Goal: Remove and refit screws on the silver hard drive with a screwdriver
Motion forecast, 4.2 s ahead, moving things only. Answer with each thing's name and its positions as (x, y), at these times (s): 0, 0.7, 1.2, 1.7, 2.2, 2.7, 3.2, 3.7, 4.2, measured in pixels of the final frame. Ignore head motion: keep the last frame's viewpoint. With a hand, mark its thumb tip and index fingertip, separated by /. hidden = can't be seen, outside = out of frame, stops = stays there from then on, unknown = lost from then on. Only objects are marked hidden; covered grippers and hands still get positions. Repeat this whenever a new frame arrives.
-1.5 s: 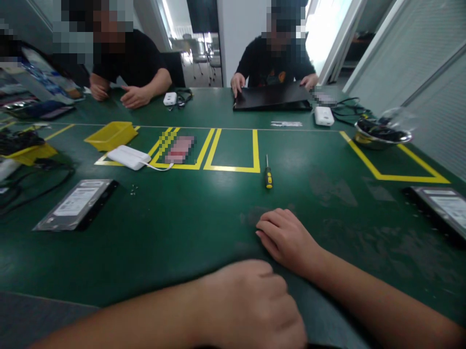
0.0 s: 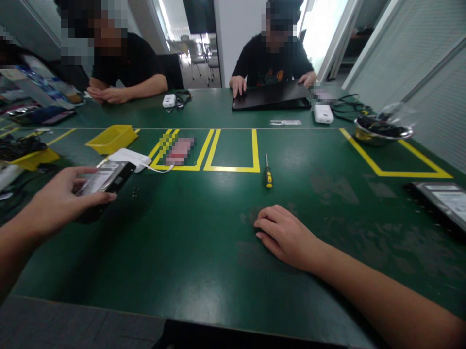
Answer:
silver hard drive: hidden (233, 199) (234, 218) stops
right hand: (260, 234)/(256, 231) (258, 230)/(261, 231) (249, 260)/(245, 214) (244, 258)/(236, 219) (246, 258)/(237, 220) (246, 260)/(237, 220) (246, 260)/(237, 220) (246, 259)/(237, 220) (240, 261)/(230, 219)

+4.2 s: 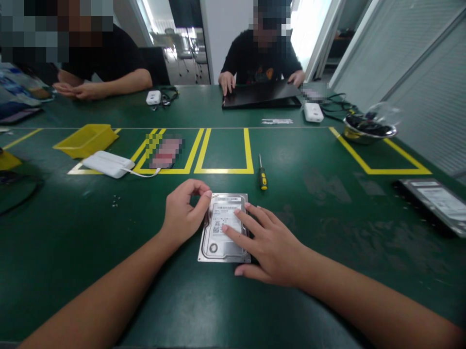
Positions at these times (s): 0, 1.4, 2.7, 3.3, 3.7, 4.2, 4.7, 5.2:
right hand: (237, 275)/(225, 228) (238, 274)/(227, 229) (219, 272)/(219, 224) stops

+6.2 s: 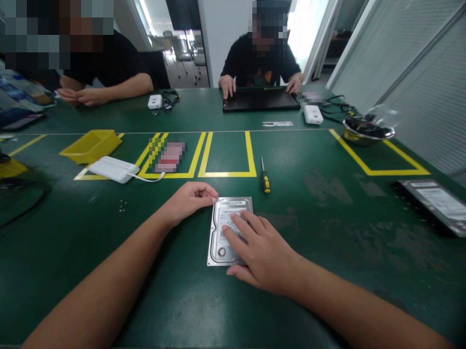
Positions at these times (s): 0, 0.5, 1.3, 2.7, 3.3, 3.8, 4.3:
silver hard drive: (232, 230) (231, 230) (231, 231) (237, 236) (238, 237) (238, 237) hidden
right hand: (228, 275)/(224, 231) (228, 274)/(224, 230) (228, 274)/(224, 230) (234, 278)/(226, 237) stops

